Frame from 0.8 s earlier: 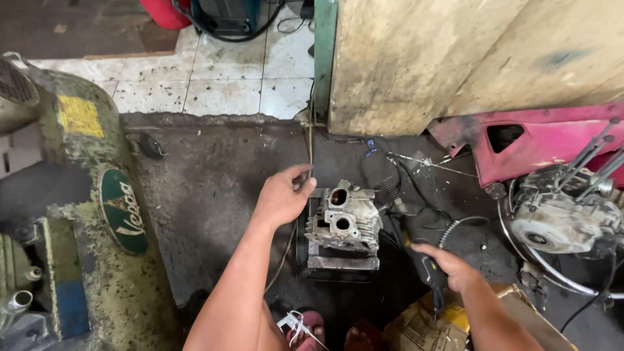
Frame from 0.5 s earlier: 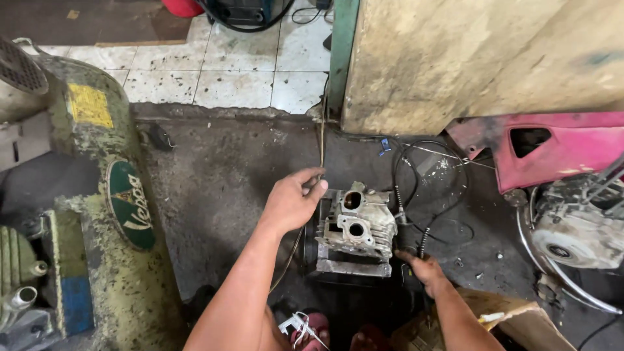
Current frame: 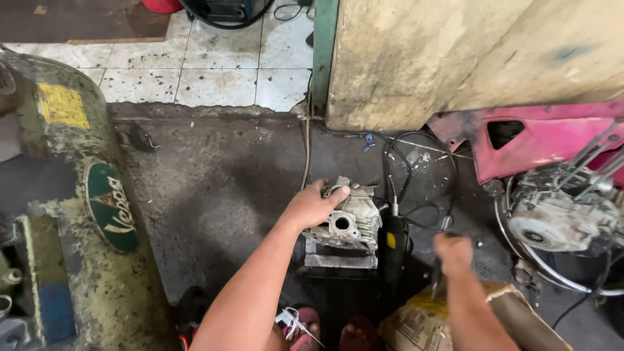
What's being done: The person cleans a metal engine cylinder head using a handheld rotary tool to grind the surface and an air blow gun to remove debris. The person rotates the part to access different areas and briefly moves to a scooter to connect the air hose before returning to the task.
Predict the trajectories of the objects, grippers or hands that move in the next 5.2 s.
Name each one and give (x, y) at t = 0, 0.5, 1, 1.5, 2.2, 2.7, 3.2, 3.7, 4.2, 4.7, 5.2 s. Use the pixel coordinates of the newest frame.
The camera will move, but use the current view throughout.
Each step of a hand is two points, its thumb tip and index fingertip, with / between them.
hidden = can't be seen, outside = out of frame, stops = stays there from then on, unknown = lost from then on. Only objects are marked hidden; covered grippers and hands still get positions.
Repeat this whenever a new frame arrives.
metal engine cylinder head: (345, 216) (348, 211) (347, 210) (347, 210) (347, 210) (347, 210) (347, 210) (347, 210) (347, 210) (353, 207) (357, 220)
rotary tool handpiece with flexible shaft: (440, 255) (522, 248) (508, 220) (471, 222) (481, 220) (481, 212) (474, 223) (435, 272) (411, 238) (418, 238) (429, 267)
black and yellow rotary tool motor: (393, 249) (393, 249) (411, 241) (400, 246) (407, 246) (407, 237) (413, 252) stops
left hand: (348, 186)/(324, 176) (351, 187)/(330, 176) (420, 263)/(409, 253) (411, 268)/(387, 261) (408, 250)/(410, 257) (410, 259)/(409, 259) (426, 235)/(431, 238) (384, 243)/(406, 244) (368, 230)/(364, 228) (348, 245)/(340, 179) (347, 252)/(367, 211)
right hand: (435, 232)/(441, 241) (601, 220)/(548, 218) (543, 227)/(524, 221) (478, 221)/(476, 220) (475, 219)/(474, 214) (491, 214)/(484, 208) (483, 226)/(479, 218) (401, 268)/(417, 255) (383, 231)/(389, 223) (397, 230)/(400, 226) (407, 249)/(412, 247)

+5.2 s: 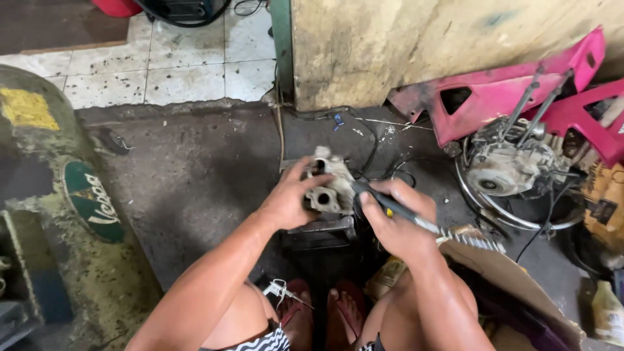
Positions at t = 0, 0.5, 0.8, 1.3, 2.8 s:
metal engine cylinder head: (329, 185) (330, 197) (331, 202) stops
rotary tool handpiece with flexible shaft: (386, 204) (367, 262) (355, 263) (352, 269) (350, 270)
left hand: (322, 214)/(335, 174) (311, 228)/(338, 192) (307, 235)/(337, 200) (309, 240)/(341, 204) (301, 232)/(344, 205)
right hand: (367, 192)/(371, 189) (349, 248)/(354, 243) (340, 253)/(344, 248) (338, 255)/(342, 253) (336, 260)/(339, 261)

